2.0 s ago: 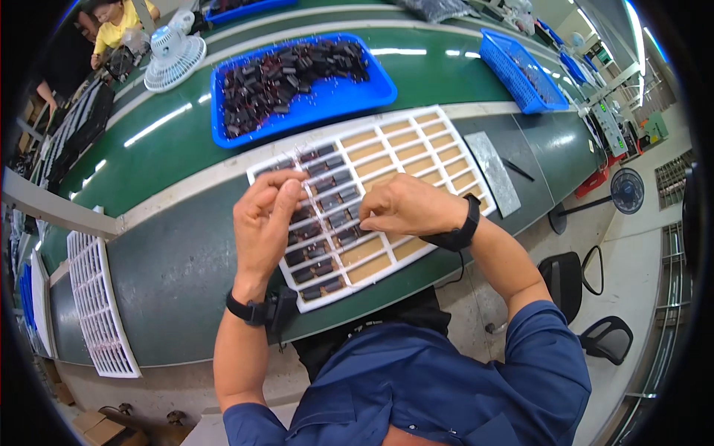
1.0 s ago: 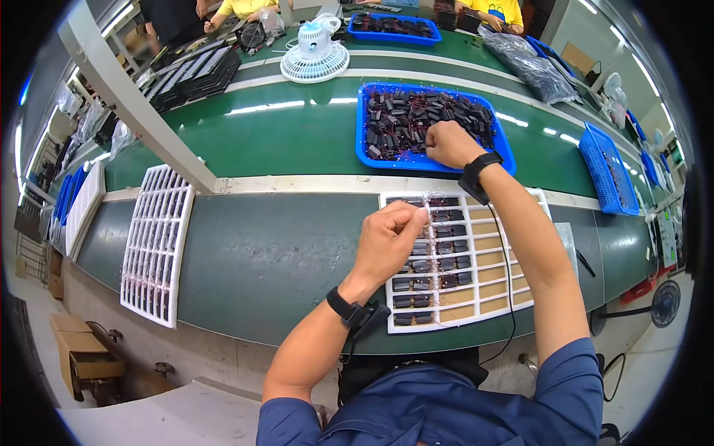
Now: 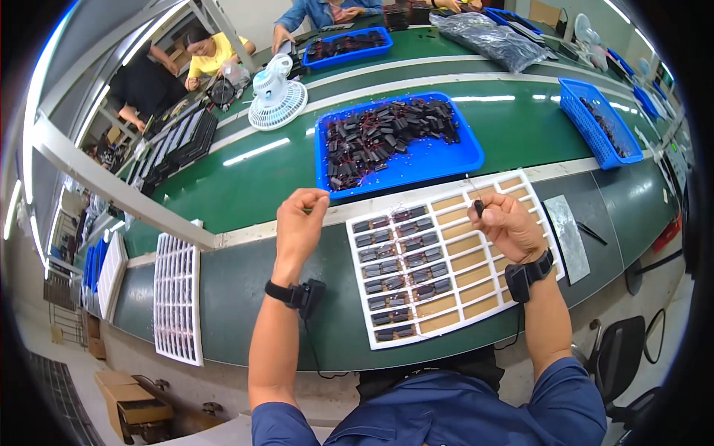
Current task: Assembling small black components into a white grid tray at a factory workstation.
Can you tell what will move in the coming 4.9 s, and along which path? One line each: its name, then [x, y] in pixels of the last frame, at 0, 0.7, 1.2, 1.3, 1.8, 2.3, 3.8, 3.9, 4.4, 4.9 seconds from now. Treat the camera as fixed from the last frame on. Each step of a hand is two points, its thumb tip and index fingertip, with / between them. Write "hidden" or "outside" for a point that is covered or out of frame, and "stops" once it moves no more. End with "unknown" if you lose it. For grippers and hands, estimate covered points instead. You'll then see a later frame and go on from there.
small black plastic housing: [479, 207] [475, 215] [462, 219] [457, 223] [433, 223] [419, 226] [418, 231] [418, 231] [420, 239] [415, 238]
small black wired component: hidden hidden [324, 161] [326, 160] [387, 216] [405, 232] [412, 236] stops
left hand: [324, 198]/[326, 197] [327, 172]/[333, 169] [322, 168]/[327, 155] [325, 169]/[321, 157] [382, 225]/[373, 232] [404, 244]/[381, 269] [412, 247]/[398, 265] [410, 247]/[397, 265] [405, 247]/[398, 258] [405, 247]/[396, 253]
right hand: [486, 214]/[477, 203] [481, 222]/[475, 212] [470, 225]/[462, 216] [463, 229]/[457, 220] [434, 236]/[429, 223] [423, 239]/[418, 224] [423, 241]/[422, 227] [423, 241]/[422, 227] [421, 247]/[421, 232] [422, 250]/[418, 234]

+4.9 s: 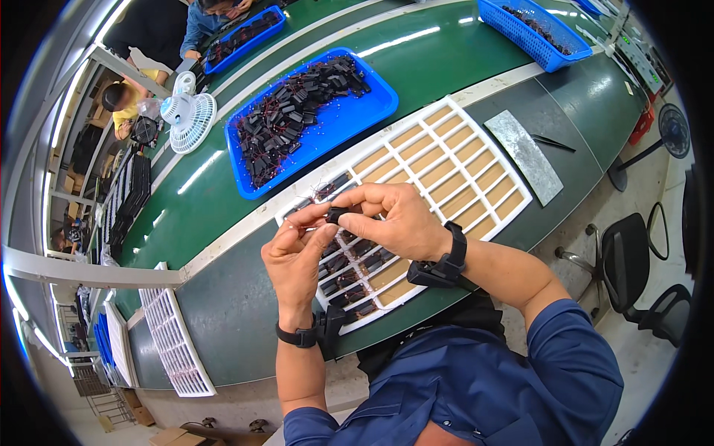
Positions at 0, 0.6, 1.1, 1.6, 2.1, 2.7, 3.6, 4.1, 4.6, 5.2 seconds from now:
small black plastic housing: [337, 214] [335, 214] [335, 217] [333, 216] [336, 216] [336, 214] [337, 223] [391, 270] [385, 275] [375, 283]
small black wired component: [332, 216] [331, 217] [330, 218] [329, 217] [331, 215] [332, 213] [333, 221] [386, 273] [382, 278] [372, 284]
left hand: [330, 227]/[323, 236] [330, 229]/[307, 259] [332, 228]/[318, 256] [338, 223]/[334, 217] [338, 220]/[332, 211] [337, 222]/[324, 203] [333, 218]/[324, 204] [361, 287]/[360, 287] [360, 304]/[362, 307] [292, 277]/[293, 291]
right hand: [345, 225]/[338, 209] [347, 226]/[340, 202] [351, 228]/[341, 209] [349, 229]/[339, 204] [350, 229]/[341, 208] [352, 224]/[340, 203] [349, 230]/[338, 210] [407, 268]/[395, 253] [398, 276]/[389, 264] [391, 273]/[387, 265]

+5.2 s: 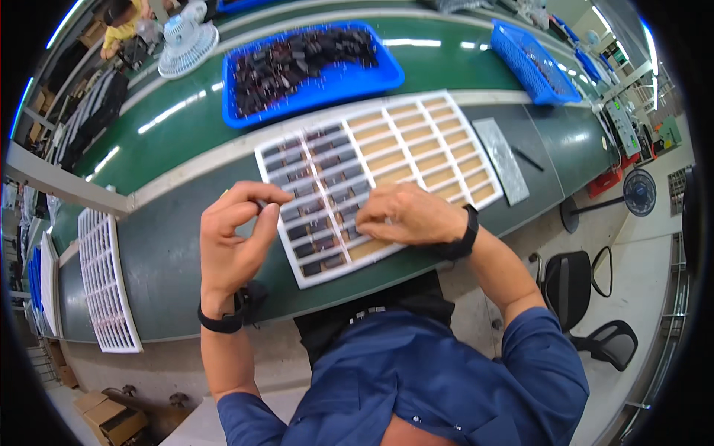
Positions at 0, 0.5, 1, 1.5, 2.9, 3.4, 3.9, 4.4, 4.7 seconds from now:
small black plastic housing: hidden hidden hidden hidden [334, 78] [334, 64] [332, 150] [324, 162] [322, 166]
small black wired component: [262, 205] hidden hidden hidden hidden hidden [316, 155] [315, 164] [315, 168]
left hand: [274, 209]/[270, 226] [245, 152]/[257, 171] [252, 156]/[262, 174] [256, 156]/[266, 173] [262, 158]/[269, 176] [263, 159]/[272, 168] [317, 167]/[314, 151] [312, 173]/[307, 186] [314, 178]/[289, 207]
right hand: [368, 232]/[364, 224] [310, 95]/[310, 93] [299, 93]/[297, 84] [319, 95]/[322, 85] [335, 92]/[345, 82] [331, 73]/[334, 64] [328, 162]/[323, 141] [336, 170]/[329, 154] [334, 178]/[332, 160]

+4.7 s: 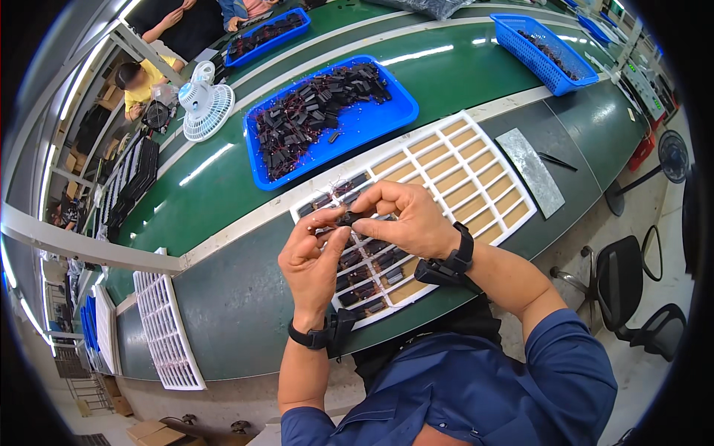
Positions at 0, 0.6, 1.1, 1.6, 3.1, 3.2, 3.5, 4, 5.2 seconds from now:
small black plastic housing: [349, 217] [344, 224] [344, 223] [346, 222] [348, 219] [348, 220] [348, 223] [384, 240] [411, 267]
small black wired component: [343, 221] [338, 227] [338, 224] [340, 221] [342, 217] [342, 218] [341, 219] [379, 242] [408, 268]
left hand: [344, 230]/[325, 260] [345, 233]/[332, 252] [343, 232]/[338, 236] [341, 230]/[337, 229] [344, 226]/[340, 220] [344, 226]/[340, 220] [344, 226]/[340, 223] [335, 219]/[344, 217] [321, 210]/[331, 213]

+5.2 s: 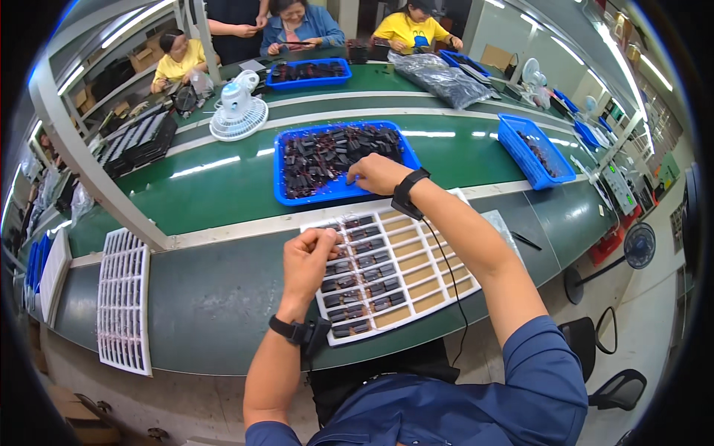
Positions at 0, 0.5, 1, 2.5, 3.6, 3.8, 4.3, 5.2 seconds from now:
small black plastic housing: [350, 181] [346, 175] [378, 151] [406, 224] [403, 213] [385, 219] [369, 242] [372, 227]
small black wired component: hidden hidden hidden [293, 178] [309, 198] [328, 211] [356, 224] [360, 228]
left hand: [330, 232]/[337, 237] [326, 228]/[332, 235] [289, 201]/[294, 207] [292, 185]/[290, 176] [308, 201]/[288, 194] [325, 211]/[310, 206] [350, 226]/[348, 217] [359, 238]/[359, 233]
right hand: [356, 182]/[350, 178] [352, 182]/[346, 177] [380, 166]/[377, 162] [404, 221]/[394, 216] [407, 207]/[401, 204] [392, 217]/[386, 214] [376, 238]/[363, 230] [377, 234]/[373, 226]

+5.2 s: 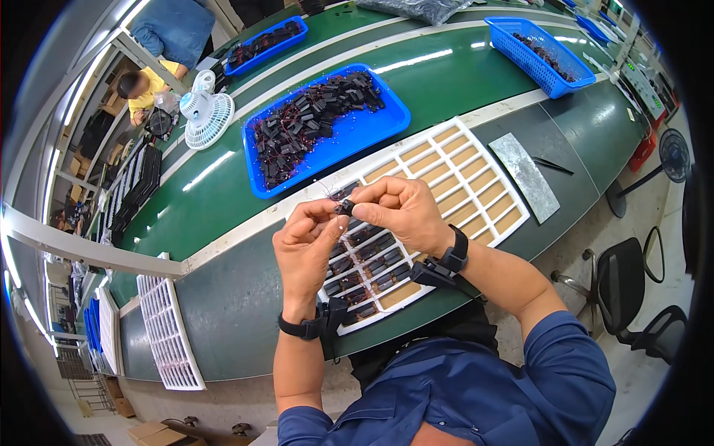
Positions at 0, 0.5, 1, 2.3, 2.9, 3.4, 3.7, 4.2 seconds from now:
left hand: [341, 221]/[339, 216] [343, 220]/[342, 223] [342, 219]/[341, 233] [345, 217]/[348, 230] [344, 219]/[346, 225] [345, 221]/[342, 210] [345, 220]/[342, 212] [343, 218]/[342, 220]

